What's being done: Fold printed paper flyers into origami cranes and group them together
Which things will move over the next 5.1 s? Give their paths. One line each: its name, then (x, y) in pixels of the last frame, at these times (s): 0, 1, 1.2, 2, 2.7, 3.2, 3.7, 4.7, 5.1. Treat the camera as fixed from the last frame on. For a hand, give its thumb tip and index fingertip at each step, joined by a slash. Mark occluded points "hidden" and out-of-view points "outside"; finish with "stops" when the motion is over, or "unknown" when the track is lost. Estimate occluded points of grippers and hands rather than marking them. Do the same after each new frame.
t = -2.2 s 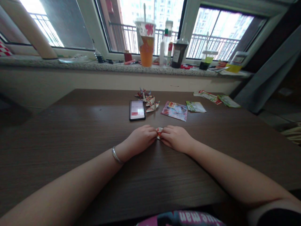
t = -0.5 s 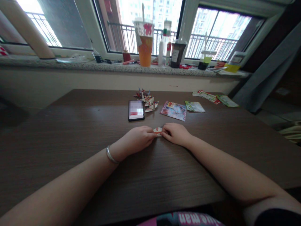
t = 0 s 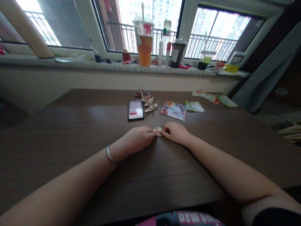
red and white folded paper flyer: (158, 131) (158, 131) (158, 131) (158, 131) (159, 131) (159, 132) (160, 132) (163, 131) (162, 137)
left hand: (152, 138)/(158, 135) (153, 140)/(158, 136) (153, 140)/(158, 136) (153, 141)/(158, 136) (154, 142)/(153, 140) (152, 144)/(152, 143) (152, 141)/(153, 140) (157, 148)/(161, 136) (158, 142)/(161, 139)
right hand: (160, 133)/(165, 134) (161, 133)/(165, 135) (161, 133)/(164, 133) (162, 136)/(161, 136) (165, 135)/(164, 136) (169, 138)/(166, 139) (170, 140)/(166, 139) (168, 125)/(165, 129) (167, 129)/(163, 130)

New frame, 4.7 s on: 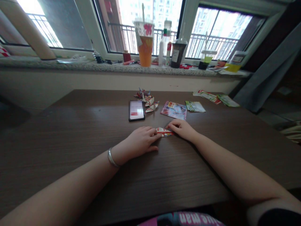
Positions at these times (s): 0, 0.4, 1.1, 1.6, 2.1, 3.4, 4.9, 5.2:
red and white folded paper flyer: (164, 132) (163, 137) (159, 134) stops
left hand: (158, 149)/(162, 137) (159, 143)/(163, 140) (157, 136)/(158, 135) (156, 136)/(158, 133) (155, 136)/(156, 134) (155, 137)/(155, 138) (156, 135)/(152, 136) (155, 134)/(153, 133)
right hand: (169, 126)/(166, 129) (169, 129)/(164, 131) (166, 135)/(163, 134) (162, 138)/(160, 136) (160, 139)/(161, 138) (160, 137)/(163, 137) (160, 134)/(165, 136) (160, 134)/(165, 136)

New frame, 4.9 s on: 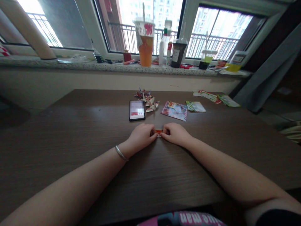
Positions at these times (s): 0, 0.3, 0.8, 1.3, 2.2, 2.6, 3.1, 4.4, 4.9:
left hand: (157, 134)/(153, 135) (156, 133)/(154, 133) (155, 134)/(154, 134) (155, 136)/(158, 136) (151, 140)/(156, 138) (151, 140)/(154, 139) (151, 138)/(155, 139) (156, 135)/(156, 134) (157, 134)/(155, 135)
right hand: (161, 134)/(165, 136) (161, 134)/(166, 135) (161, 134)/(166, 135) (162, 135)/(165, 134) (165, 137)/(164, 138) (166, 137)/(164, 138) (167, 137)/(164, 138) (163, 133)/(162, 134) (163, 133)/(162, 133)

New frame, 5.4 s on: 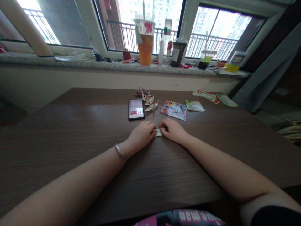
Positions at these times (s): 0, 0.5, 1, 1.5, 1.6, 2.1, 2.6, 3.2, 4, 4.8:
left hand: (155, 131)/(155, 131) (155, 132)/(155, 132) (153, 134)/(155, 133) (154, 133)/(154, 135) (154, 133)/(154, 135) (152, 133)/(151, 135) (150, 132)/(153, 134) (157, 136)/(157, 138) (159, 137)/(160, 137) (157, 139)/(158, 138)
right hand: (161, 129)/(160, 129) (161, 131)/(160, 131) (162, 134)/(160, 133) (162, 134)/(162, 135) (162, 134)/(161, 135) (166, 133)/(165, 134) (167, 130)/(165, 130) (162, 135)/(162, 136) (163, 134)/(161, 134) (163, 139)/(162, 139)

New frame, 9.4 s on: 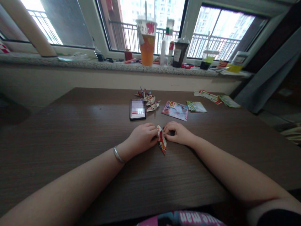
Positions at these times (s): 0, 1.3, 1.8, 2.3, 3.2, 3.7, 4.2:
left hand: (158, 138)/(159, 137) (158, 135)/(157, 137) (158, 134)/(155, 135) (158, 134)/(155, 135) (158, 134)/(157, 134) (158, 135)/(158, 133) (158, 135)/(161, 127)
right hand: (165, 136)/(164, 137) (164, 136)/(165, 137) (162, 134)/(165, 136) (162, 133)/(165, 135) (161, 134)/(162, 131) stops

